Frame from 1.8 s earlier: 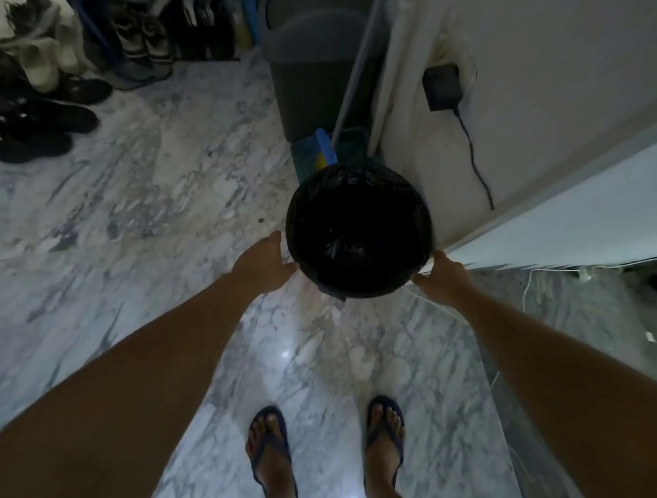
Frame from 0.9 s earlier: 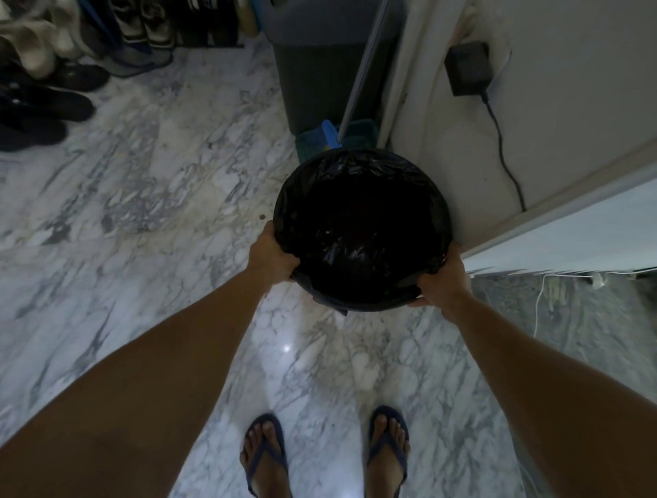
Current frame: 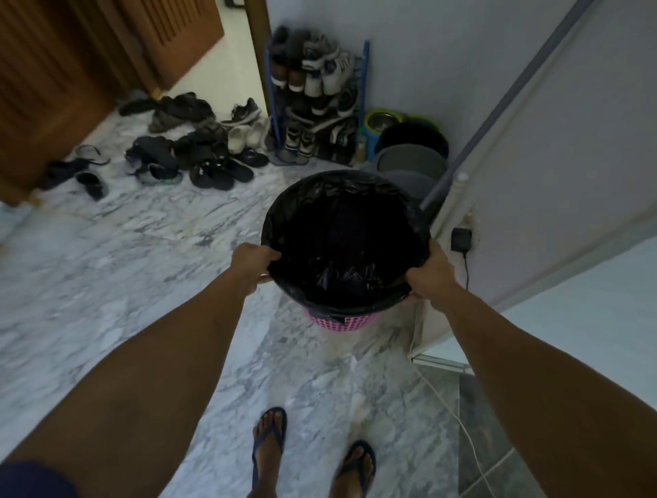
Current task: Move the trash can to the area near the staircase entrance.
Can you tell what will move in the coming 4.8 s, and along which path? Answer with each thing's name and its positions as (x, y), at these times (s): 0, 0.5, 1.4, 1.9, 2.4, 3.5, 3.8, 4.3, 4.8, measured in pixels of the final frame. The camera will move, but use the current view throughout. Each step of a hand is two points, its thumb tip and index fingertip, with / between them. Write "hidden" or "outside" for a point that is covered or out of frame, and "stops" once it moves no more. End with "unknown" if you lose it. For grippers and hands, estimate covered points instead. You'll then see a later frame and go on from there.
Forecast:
pink trash can with black liner: (346, 249) (222, 220) outside outside hidden hidden hidden outside outside
left hand: (279, 258)/(276, 257) (125, 261)/(122, 259) outside unknown
right hand: (400, 268)/(424, 238) (299, 214)/(306, 215) outside outside unknown

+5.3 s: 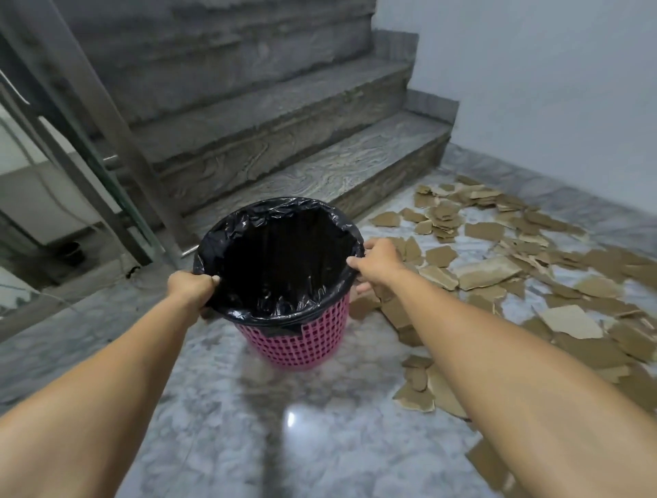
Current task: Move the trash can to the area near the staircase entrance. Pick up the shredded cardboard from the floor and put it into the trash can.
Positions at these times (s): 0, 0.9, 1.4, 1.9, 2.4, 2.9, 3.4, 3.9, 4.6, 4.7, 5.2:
pink trash can with black liner: (282, 281) (322, 292) stops
bunch of cardboard scraps with a pointed tan piece: hidden (455, 403) (457, 398) (455, 394) (431, 327) (420, 324) (428, 331) (436, 332) (456, 263) (446, 256) (301, 209)
bunch of cardboard scraps with a ribbed torn piece: hidden (596, 483) (580, 474) (561, 446) (523, 368) (496, 363) (489, 365) (487, 364) (541, 287) (534, 272) (400, 180)
left hand: (220, 279)/(212, 283) (447, 395)/(440, 362) (459, 388)/(437, 367) (453, 400)/(419, 363) (451, 320)/(415, 296) (433, 304)/(395, 296) (444, 331)/(410, 313) (446, 342)/(428, 327) (458, 270)/(438, 253) (449, 263)/(424, 244) (307, 209)/(279, 192)
right hand: (349, 261)/(356, 257) (566, 456)/(573, 442) (565, 458)/(604, 473) (547, 434)/(569, 443) (512, 360)/(524, 355) (483, 354)/(514, 349) (480, 357)/(510, 352) (479, 354)/(497, 351) (526, 278)/(539, 262) (518, 263)/(532, 247) (387, 171)/(405, 157)

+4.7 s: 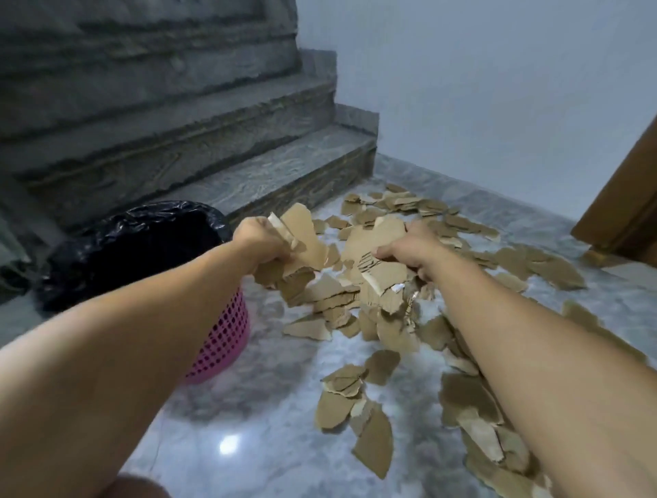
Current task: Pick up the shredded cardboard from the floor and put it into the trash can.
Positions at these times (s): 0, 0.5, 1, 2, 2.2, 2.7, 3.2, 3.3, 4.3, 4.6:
bunch of cardboard scraps with a pointed tan piece: (291, 249) (111, 201) (107, 282) hidden hidden hidden hidden hidden hidden hidden
bunch of cardboard scraps with a ribbed torn piece: (382, 262) (218, 170) (155, 256) hidden hidden hidden hidden hidden hidden hidden
small bunch of cardboard scraps with an oval piece: (341, 395) (341, 395) (341, 395) (341, 395) (341, 395) (364, 398) (365, 391) (365, 393) (380, 400) (383, 406)
bunch of pale and brown cardboard scraps: hidden hidden hidden (486, 438) (486, 438) (490, 441) (482, 433) (480, 427) (453, 406) (448, 406)
left hand: (300, 257)/(279, 239) (124, 203)/(99, 186) (111, 259)/(93, 251) (351, 381)/(345, 341) (359, 434)/(363, 372) (377, 431)/(376, 361) (380, 384)/(383, 364) (386, 381)/(377, 357) (393, 400)/(393, 365) (389, 407)/(393, 378)
right hand: (368, 254)/(390, 239) (210, 162)/(235, 149) (148, 227)/(176, 214) (419, 387)/(432, 381) (438, 466)/(449, 438) (472, 445)/(535, 441) (477, 426)/(505, 418) (478, 427)/(497, 414) (445, 407)/(476, 375) (437, 409)/(460, 389)

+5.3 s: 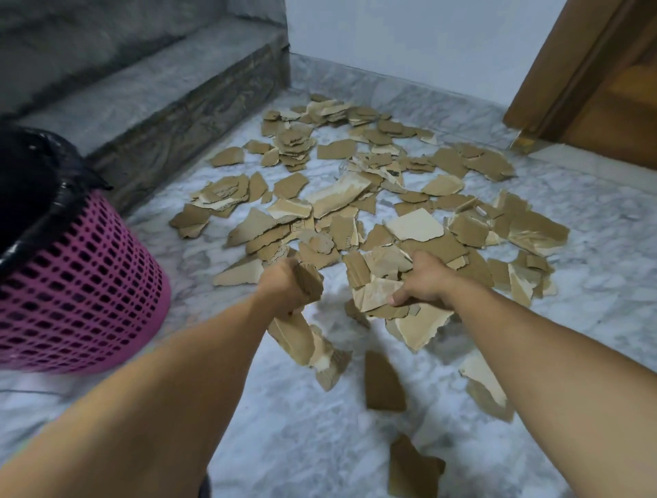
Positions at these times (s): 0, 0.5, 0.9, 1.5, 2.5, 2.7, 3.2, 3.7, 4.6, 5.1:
small bunch of cardboard scraps with an oval piece: (300, 313) (71, 191) outside hidden hidden hidden hidden hidden hidden hidden
bunch of pale and brown cardboard scraps: (395, 293) (252, 169) outside hidden hidden hidden hidden hidden hidden hidden
bunch of corrugated cardboard scraps: hidden (322, 350) (322, 350) (322, 350) (322, 350) (332, 359) (328, 362) (316, 357) (374, 312) (428, 322)
stack of flat brown cardboard scraps: hidden hidden hidden hidden (415, 473) (413, 471) (388, 385) (377, 361) (493, 341) (523, 349)
left hand: (308, 290)/(309, 274) (119, 170)/(116, 141) outside outside (335, 375)/(343, 326) (325, 368)/(336, 342) (316, 355)/(322, 341) (306, 355)/(300, 344) (369, 316)/(370, 293) (424, 328)/(439, 301)
right hand: (386, 309)/(399, 275) (232, 187)/(263, 135) outside/(8, 48) outside/(6, 148) (418, 433)/(425, 402) (419, 445)/(412, 424) (392, 406)/(401, 382) (377, 375)/(391, 348) (482, 348)/(499, 326) (505, 350)/(534, 328)

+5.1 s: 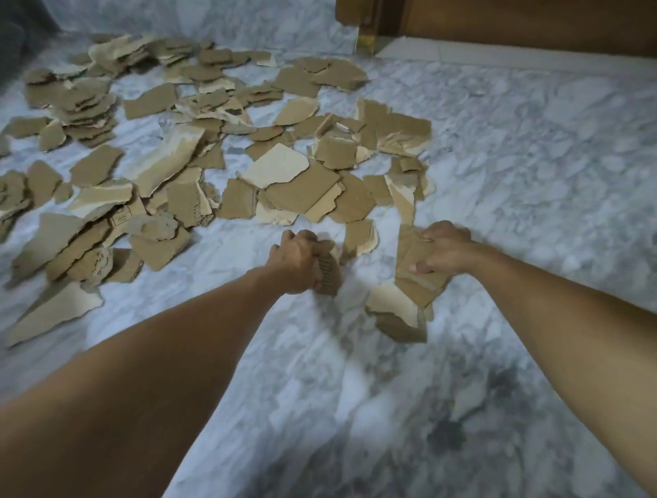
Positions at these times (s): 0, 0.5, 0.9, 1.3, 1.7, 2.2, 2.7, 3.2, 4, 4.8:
bunch of corrugated cardboard scraps: (324, 271) (338, 262) (362, 254) (355, 256) (346, 265) (334, 276) (313, 275) (303, 273) (165, 199) (128, 253)
stack of flat brown cardboard scraps: (419, 261) (419, 250) (418, 244) (451, 219) (426, 263) (417, 294) (407, 308) (400, 309) (317, 178) (265, 267)
left hand: (318, 280)/(326, 244) (332, 266)/(329, 242) (358, 254)/(377, 232) (353, 267)/(366, 218) (354, 279)/(355, 231) (344, 295)/(319, 248) (313, 287)/(287, 256) (292, 290)/(279, 262) (132, 207)/(138, 184) (77, 265)/(77, 249)
right hand: (403, 268)/(425, 233) (408, 261)/(418, 225) (409, 260)/(415, 231) (436, 220)/(450, 207) (415, 273)/(426, 252) (406, 306)/(418, 278) (399, 335)/(427, 278) (390, 336)/(407, 308) (314, 212)/(325, 174) (259, 290)/(276, 259)

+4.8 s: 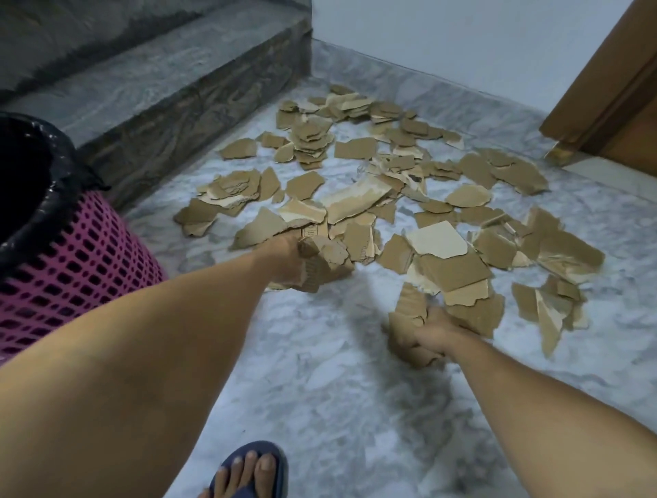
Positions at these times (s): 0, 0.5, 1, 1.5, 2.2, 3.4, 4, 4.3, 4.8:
bunch of corrugated cardboard scraps: (313, 265) (287, 254) (286, 270) (294, 270) (278, 251) outside hidden hidden hidden
stack of flat brown cardboard scraps: (413, 329) (356, 247) (334, 247) (341, 247) (347, 230) outside hidden hidden hidden
left hand: (296, 268)/(295, 255) (268, 249)/(261, 245) (287, 266)/(265, 259) (302, 274)/(273, 263) (281, 255)/(264, 246) outside outside (46, 159)/(8, 158) (277, 212)/(254, 197)
right hand: (399, 344)/(416, 322) (348, 255)/(365, 239) (327, 259)/(352, 215) (332, 254)/(354, 217) (338, 233)/(356, 217) outside outside/(3, 118) (161, 124)/(172, 119) (360, 179)/(370, 176)

